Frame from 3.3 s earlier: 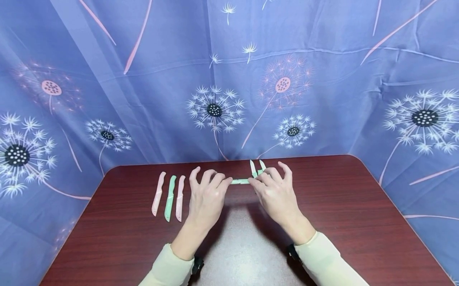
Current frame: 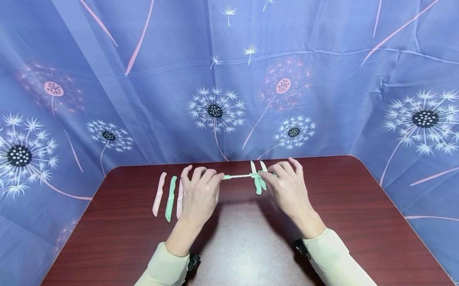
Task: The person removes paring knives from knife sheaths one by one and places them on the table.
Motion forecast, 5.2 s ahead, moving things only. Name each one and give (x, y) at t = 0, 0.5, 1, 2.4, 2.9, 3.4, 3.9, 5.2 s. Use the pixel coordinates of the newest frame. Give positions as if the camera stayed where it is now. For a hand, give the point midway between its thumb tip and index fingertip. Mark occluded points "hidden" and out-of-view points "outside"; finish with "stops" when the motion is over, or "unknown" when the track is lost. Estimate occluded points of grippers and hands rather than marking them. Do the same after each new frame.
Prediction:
green paring knife: (229, 177) (228, 176) (227, 176) (227, 172) (226, 168) (227, 169) (232, 173) (239, 175)
left hand: (222, 175) (221, 175) (220, 174) (224, 175) (226, 174) (229, 175) (235, 176) (242, 178)
right hand: (264, 176) (266, 174) (267, 173) (261, 173) (259, 172) (259, 170) (257, 169) (254, 174)

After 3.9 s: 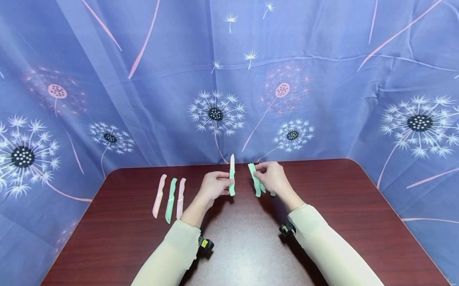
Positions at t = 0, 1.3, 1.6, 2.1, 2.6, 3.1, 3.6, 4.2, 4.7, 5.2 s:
green knife sheath: (254, 174) (248, 178) stops
left hand: (235, 178) (242, 180) (243, 180) (243, 180) (241, 182) (240, 177) (236, 176) (233, 177) (225, 182) (216, 184)
right hand: (257, 171) (254, 176) (253, 177) (254, 176) (252, 175) (253, 171) (254, 174) (252, 178) (251, 184) (251, 191)

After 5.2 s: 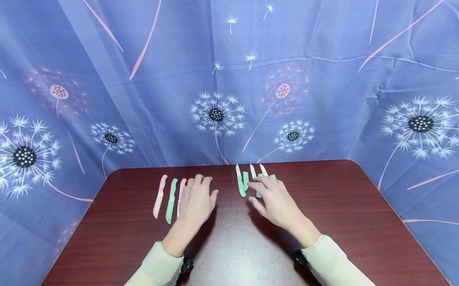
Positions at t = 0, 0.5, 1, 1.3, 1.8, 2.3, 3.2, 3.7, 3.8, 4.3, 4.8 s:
pink paring knife: (180, 193) (180, 193) (180, 193) (180, 193) (182, 198) (183, 202) (189, 198) (188, 197) (188, 197) (188, 194) (189, 193)
pink knife sheath: (179, 209) (179, 209) (179, 209) (179, 209) (179, 209) (183, 213) (192, 211) (191, 209) stops
left hand: (216, 185) (202, 184) (191, 181) (188, 180) (189, 182) (186, 183) (190, 186) (189, 187) (190, 187) (192, 183) (193, 182)
right hand: (251, 192) (252, 196) (248, 198) (242, 200) (230, 199) (220, 194) (204, 200) (195, 208) stops

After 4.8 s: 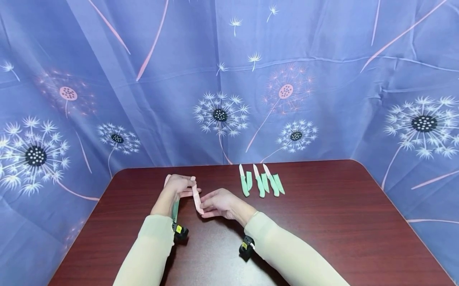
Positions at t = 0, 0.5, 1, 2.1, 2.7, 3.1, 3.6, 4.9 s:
pink paring knife: (195, 191) (203, 186) (211, 182) (232, 184) (235, 184) (237, 187) (239, 184) (241, 181)
pink knife sheath: (198, 203) (208, 201) (220, 200) (249, 199) (250, 191) (252, 189) (251, 183) (250, 181)
left hand: (197, 181) (202, 175) (210, 173) (230, 178) (235, 182) (238, 184) (238, 182) (235, 179)
right hand: (201, 205) (211, 203) (223, 201) (250, 197) (257, 194) (259, 190) (258, 183) (259, 182)

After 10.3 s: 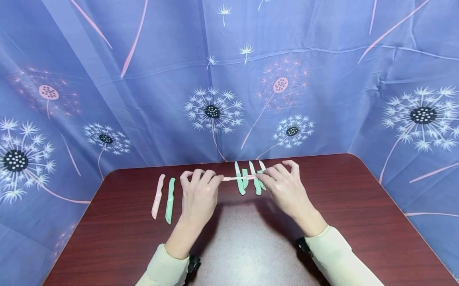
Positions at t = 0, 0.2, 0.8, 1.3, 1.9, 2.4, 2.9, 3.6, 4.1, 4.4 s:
pink paring knife: (228, 179) (227, 178) (225, 176) (221, 174) (217, 174) (217, 169) (217, 174) (221, 179) stops
pink knife sheath: (254, 177) (255, 176) (257, 173) (258, 172) (257, 173) (247, 171) (239, 171) (232, 174) (229, 176) (228, 177)
right hand: (264, 178) (265, 177) (267, 174) (265, 174) (260, 175) (250, 173) (242, 172) (236, 176) stops

